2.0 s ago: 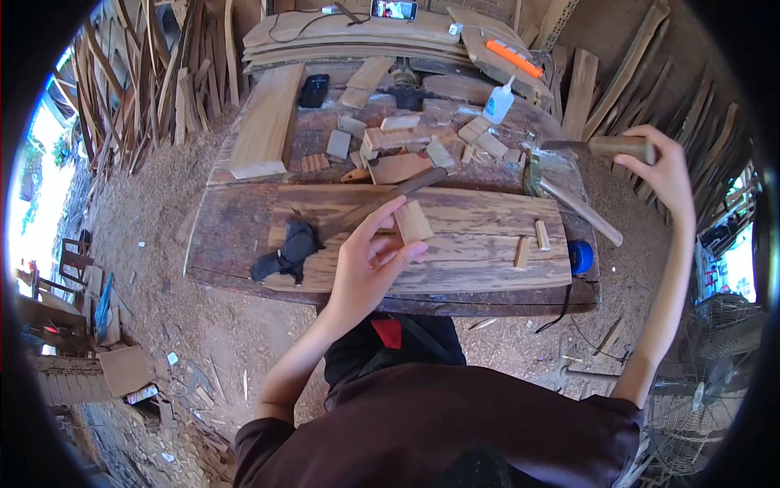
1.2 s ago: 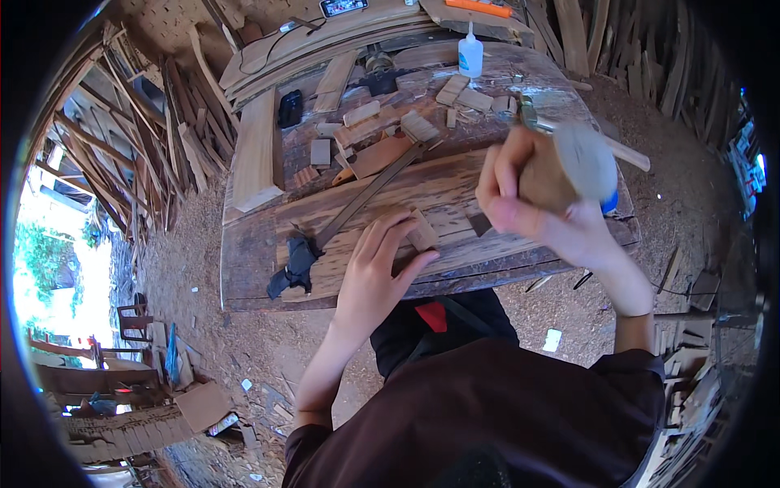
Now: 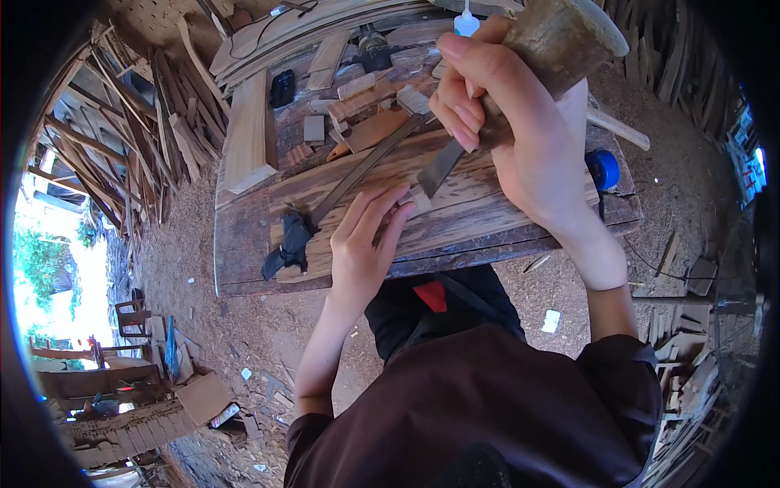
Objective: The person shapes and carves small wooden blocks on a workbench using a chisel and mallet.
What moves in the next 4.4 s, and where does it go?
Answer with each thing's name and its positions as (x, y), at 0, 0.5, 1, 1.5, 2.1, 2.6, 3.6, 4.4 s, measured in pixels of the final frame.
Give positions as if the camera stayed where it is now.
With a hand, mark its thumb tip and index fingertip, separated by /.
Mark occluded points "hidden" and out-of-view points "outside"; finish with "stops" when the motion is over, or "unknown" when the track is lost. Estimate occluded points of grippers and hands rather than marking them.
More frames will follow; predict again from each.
wooden-handled chisel: (509, 104) (506, 104) (470, 89) (491, 83) (492, 84) (492, 82) (504, 93) (489, 113)
small square wooden block: (414, 201) (417, 201) (418, 202) (424, 194) (421, 184) (418, 185) (426, 188) (418, 193)
left hand: (408, 211)/(403, 186) (412, 212)/(406, 190) (414, 213)/(404, 193) (421, 206)/(412, 190) (414, 194)/(405, 176) (413, 200)/(403, 181) (416, 203)/(408, 185) (408, 200)/(401, 182)
right hand: (458, 48)/(475, 79) (447, 49)/(468, 76) (389, 40)/(409, 70) (400, 26)/(432, 52) (423, 47)/(444, 66) (445, 39)/(465, 70) (437, 63)/(446, 68) (434, 92)/(448, 102)

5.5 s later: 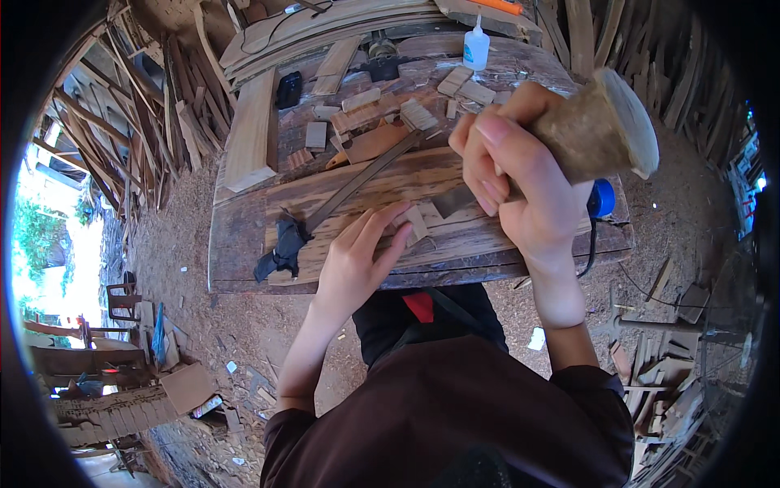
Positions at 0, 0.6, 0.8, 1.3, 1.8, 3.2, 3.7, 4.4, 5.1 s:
wooden-handled chisel: (542, 156) (508, 139) (513, 136) (507, 133) (494, 124) (534, 132) (517, 129) (510, 132) (498, 134)
small square wooden block: (416, 222) (417, 216) (421, 214) (421, 215) (428, 207) (432, 203) (436, 204) (411, 201) (414, 203)
left hand: (406, 235)/(404, 208) (409, 229)/(406, 206) (411, 228)/(407, 206) (412, 231)/(408, 209) (417, 221)/(415, 203) (420, 214)/(419, 196) (424, 215)/(423, 199) (400, 208)/(397, 187) (405, 213)/(401, 194)
right hand: (494, 119)/(507, 150) (438, 97)/(445, 122) (449, 90)/(451, 113) (440, 88)/(442, 104) (435, 86)/(456, 123) (461, 73)/(485, 109) (452, 91)/(463, 112) (471, 83)/(485, 115) (439, 91)/(454, 101)

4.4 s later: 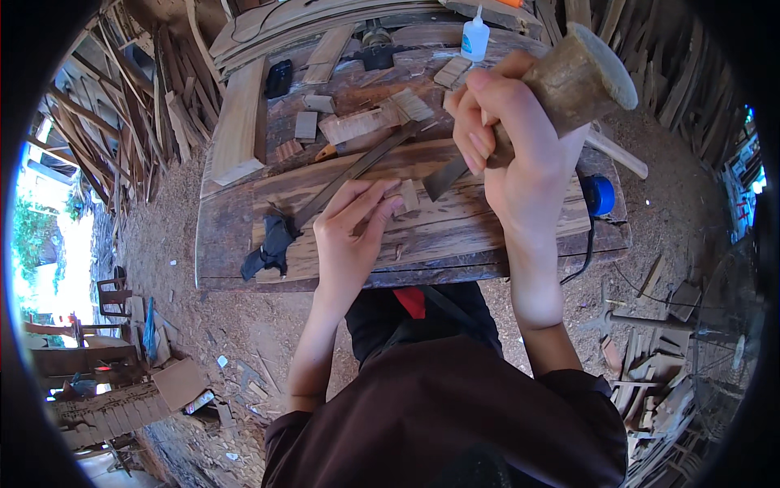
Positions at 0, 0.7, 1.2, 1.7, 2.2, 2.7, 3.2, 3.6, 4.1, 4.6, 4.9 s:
wooden-handled chisel: (518, 128) (504, 129) (485, 128) (547, 132) (546, 183) (472, 213) (451, 195) (451, 195) (451, 195) (458, 147) (464, 117)
small square wooden block: (406, 196) (409, 199) (407, 198) (385, 194) (400, 205) (368, 182) (399, 190) (383, 185) (458, 212) (487, 157) (491, 219)
glued wooden block assembly: (357, 128) (357, 128) (357, 128) (357, 128) (357, 128) (357, 128) (357, 128) (357, 128) (363, 124) (326, 95) (407, 221)
left hand: (394, 204)/(391, 182) (399, 209)/(396, 189) (393, 204)/(390, 184) (371, 198)/(361, 169) (389, 205)/(385, 179) (354, 191)/(339, 169) (382, 198)/(371, 171) (367, 192)/(359, 171) (347, 143)/(333, 101) (305, 140)/(280, 118) (389, 236)/(363, 190)
right hand: (480, 72)/(493, 108) (443, 80)/(459, 92) (431, 94)/(442, 106) (526, 80)/(540, 117) (535, 140)/(542, 173) (456, 244)/(444, 209) (415, 268)/(408, 169) (446, 239)/(431, 182) (459, 230)/(465, 201) (481, 168)/(490, 152) (491, 233)/(499, 218)

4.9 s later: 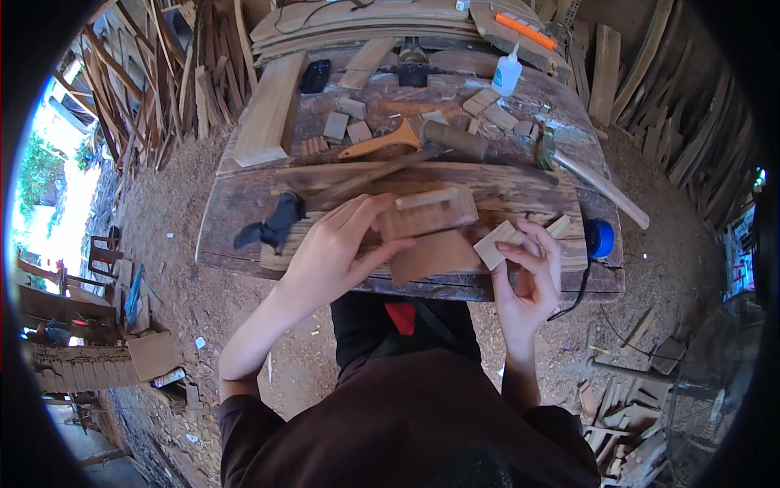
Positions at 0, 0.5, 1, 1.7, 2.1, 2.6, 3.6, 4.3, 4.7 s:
small square wooden block: (497, 245) (497, 258) (474, 252) (457, 239) (456, 240) (454, 238) (455, 235) (482, 243) (466, 252)
glued wooden block assembly: (429, 228) (429, 225) (424, 206) (425, 204) (423, 203) (423, 202) (423, 202) (436, 179) (451, 191)
left hand: (401, 245)/(385, 197) (395, 247)/(387, 190) (396, 238)/(379, 184) (399, 236)/(382, 181) (397, 236)/(381, 180) (395, 236)/(380, 181) (398, 235)/(384, 181) (396, 196)/(390, 145) (410, 199)/(414, 150)
right hand: (495, 258)/(505, 245) (478, 278)/(504, 253) (472, 275)/(484, 253) (450, 262)/(480, 226) (451, 262)/(476, 230) (449, 260)/(470, 231) (450, 258)/(470, 228) (468, 261)/(485, 234) (452, 272)/(468, 249)

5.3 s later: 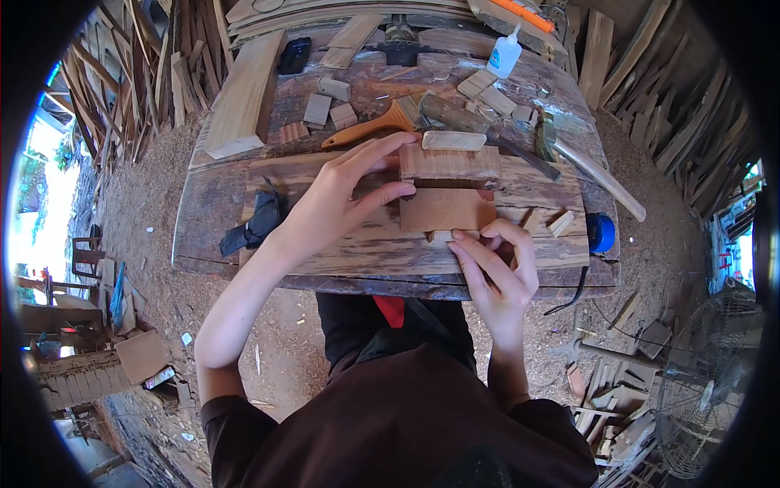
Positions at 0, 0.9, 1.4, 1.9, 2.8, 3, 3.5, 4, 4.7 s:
wooden-handled chisel: (487, 132) (487, 132) (487, 132) (487, 132) (487, 132) (487, 132) (485, 109) (658, 270) (582, 269)
small square wooden block: (453, 235) (452, 235) (450, 232) (497, 225) (392, 223) (377, 225) (394, 226) (442, 229) (439, 222)
glued wooden block assembly: (448, 183) (449, 182) (449, 180) (443, 174) (429, 155) stops
left hand: (405, 194)/(409, 135) (405, 194)/(411, 135) (404, 191)/(408, 133) (399, 185)/(402, 130) (399, 233)/(402, 197) (383, 232)/(383, 200) (396, 239)/(396, 213) (435, 234)/(436, 212) (431, 237)/(436, 199)
right hand: (459, 253)/(462, 236) (456, 246)/(462, 222) (451, 246)/(456, 217) (505, 220)/(508, 206) (507, 210)/(508, 187) (549, 142)/(555, 128) (457, 109)/(463, 96) (710, 210)/(679, 233) (681, 182)/(648, 195)

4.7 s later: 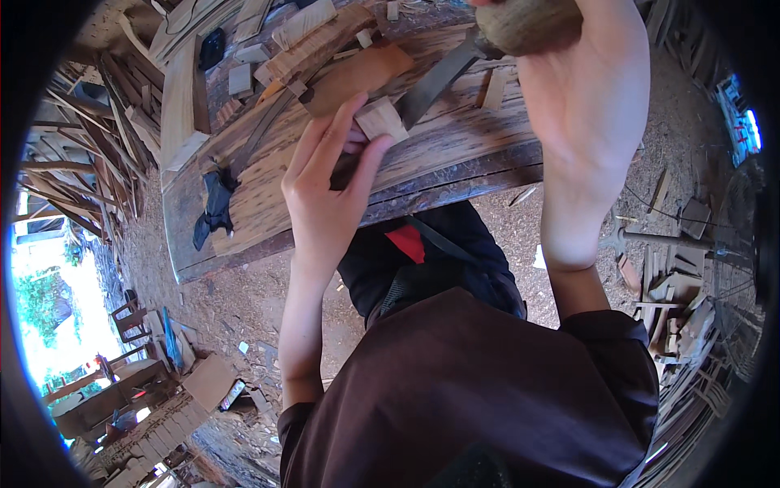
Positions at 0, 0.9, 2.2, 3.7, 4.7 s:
wooden-handled chisel: (500, 37) (587, 91) outside outside outside
small square wooden block: (380, 122) (382, 147) (381, 134) (377, 134) (374, 135)
left hand: (382, 143)/(363, 98) (388, 180)/(380, 134) (377, 150)/(368, 122) (375, 146)/(364, 119) (375, 140)/(361, 120)

